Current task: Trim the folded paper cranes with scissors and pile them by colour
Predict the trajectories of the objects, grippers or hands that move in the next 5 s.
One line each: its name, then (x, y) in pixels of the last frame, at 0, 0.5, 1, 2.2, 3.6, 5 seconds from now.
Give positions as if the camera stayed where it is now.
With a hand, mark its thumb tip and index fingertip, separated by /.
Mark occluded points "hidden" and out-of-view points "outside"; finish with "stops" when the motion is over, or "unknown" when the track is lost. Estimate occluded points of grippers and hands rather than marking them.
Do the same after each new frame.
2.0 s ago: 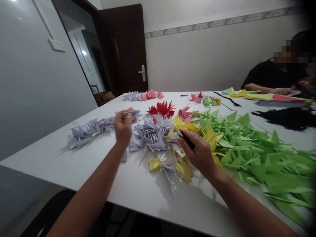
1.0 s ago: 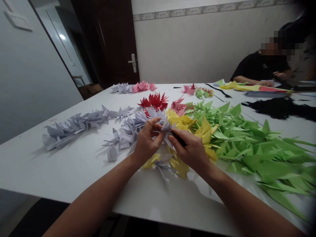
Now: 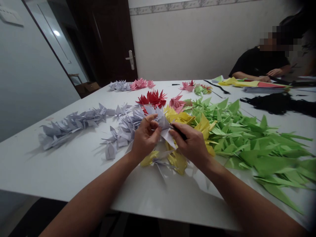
left hand: (162, 129)/(157, 116) (157, 126)/(151, 115) (160, 127)/(153, 117) (107, 114)/(108, 107) (94, 124)/(95, 120) (162, 132)/(161, 130)
right hand: (171, 131)/(168, 126) (169, 133)/(164, 128) (169, 133)/(164, 128) (169, 134)/(167, 127) (167, 135)/(166, 129) (168, 135)/(167, 136)

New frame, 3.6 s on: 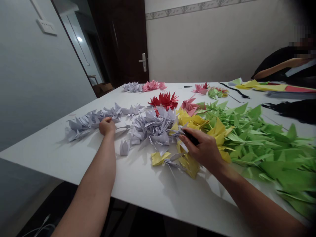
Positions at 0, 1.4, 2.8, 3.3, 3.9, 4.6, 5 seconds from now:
small black scissors: (190, 136) (190, 137) (191, 137) (190, 136) (192, 136) (196, 133) (198, 132)
white paper crane bunch: hidden (179, 128) (175, 123) (175, 124) (173, 123) hidden hidden
left hand: (110, 121)/(111, 118) (176, 132)/(174, 131) (180, 127)/(175, 125) (181, 129)/(177, 126) (177, 124)/(172, 122) (149, 115)/(151, 109) (166, 124)/(170, 124)
right hand: (181, 136)/(179, 130) (182, 136)/(180, 137) (183, 135)/(178, 130) (183, 135)/(177, 131) (184, 134)/(180, 130) (185, 133)/(186, 125) (188, 130)/(186, 124)

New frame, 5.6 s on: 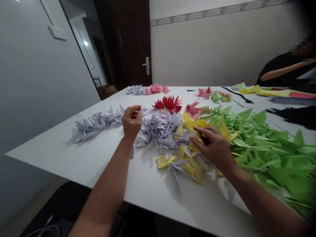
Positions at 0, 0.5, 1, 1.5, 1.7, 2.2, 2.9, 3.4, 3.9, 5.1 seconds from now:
small black scissors: (202, 137) (185, 126) (186, 124) (185, 132) (185, 136) (185, 146) (211, 116) (172, 151) (169, 158) (220, 120)
yellow paper crane: (165, 161) (165, 161) (165, 161) (165, 161) (165, 161) (165, 161) (165, 161) (165, 161) (162, 164) (207, 134)
yellow paper crane: (184, 153) (184, 153) (184, 153) (184, 153) (184, 153) (180, 155) (195, 128) hidden hidden hidden
yellow paper crane: hidden hidden (181, 130) (183, 122) (196, 114) hidden hidden hidden hidden hidden
left hand: (141, 112)/(142, 108) (168, 127)/(170, 118) (165, 125)/(167, 119) (169, 127)/(170, 123) (167, 125)/(168, 119) (158, 119)/(159, 115) stops
right hand: (192, 136)/(192, 129) (176, 126)/(176, 129) (184, 127)/(184, 128) (183, 112)/(183, 118) (199, 103)/(199, 108) (181, 147)/(181, 150) (199, 120)/(206, 124) (167, 159)/(173, 157) (169, 169)/(170, 167) (203, 126)/(210, 128)

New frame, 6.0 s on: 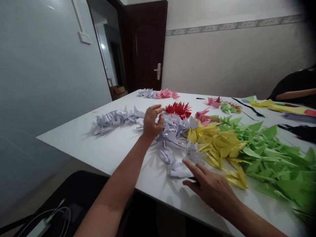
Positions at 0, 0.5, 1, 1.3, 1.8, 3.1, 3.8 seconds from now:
small black scissors: (194, 180) (201, 174) (208, 168) (219, 141) (210, 148) (213, 148) (213, 148)
white paper crane bunch: hidden hidden (151, 98) (198, 124) (200, 131) (202, 133) (204, 135)
left hand: (159, 114)/(162, 110) (138, 118)/(136, 118) (154, 103)/(153, 102) (200, 130)/(199, 129) (200, 137)/(206, 130) (206, 130)/(201, 132) (209, 134)/(204, 135)
right hand: (188, 179)/(185, 161) (183, 188)/(178, 184) (196, 166)/(194, 154) (214, 143)/(210, 136) (204, 148)/(201, 145) stops

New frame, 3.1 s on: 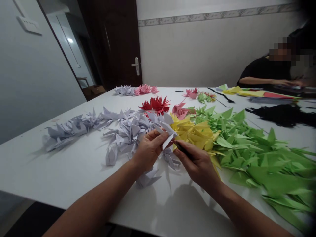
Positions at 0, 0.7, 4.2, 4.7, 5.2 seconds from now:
small black scissors: (183, 150) (184, 150) (148, 183) stops
right hand: (176, 151)/(171, 142) (176, 150)/(172, 144) (147, 191)/(142, 184) stops

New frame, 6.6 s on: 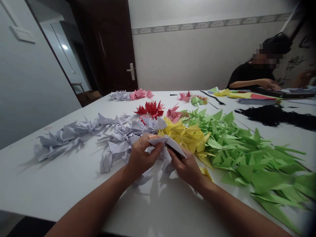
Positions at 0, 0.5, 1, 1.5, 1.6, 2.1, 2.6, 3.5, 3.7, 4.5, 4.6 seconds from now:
small black scissors: (175, 152) (178, 149) (176, 151) (177, 149) (178, 148) (182, 147) (182, 145) (172, 152) (170, 151) hidden hidden
white paper crane bunch: (165, 143) (156, 135) (156, 136) (159, 139) (157, 137) (164, 142) (167, 142) (163, 141) (164, 141) (168, 145) (169, 145)
left hand: (160, 144)/(162, 140) (156, 135)/(152, 131) (161, 140)/(154, 131) (160, 139)/(156, 132) (158, 136)/(155, 132) (162, 140)/(163, 137) (165, 145)/(162, 138) (163, 143)/(161, 134) (163, 144)/(161, 134) (166, 148)/(163, 136) (166, 149)/(164, 136)
right hand: (168, 150)/(166, 154) (173, 151)/(169, 142) (170, 150)/(164, 142) (171, 149)/(166, 141) (172, 148)/(168, 140) (172, 146)/(173, 141) (172, 146)/(172, 144) (167, 151)/(171, 161) (168, 148)/(171, 160) (168, 146)/(171, 157) (168, 146)/(172, 157)

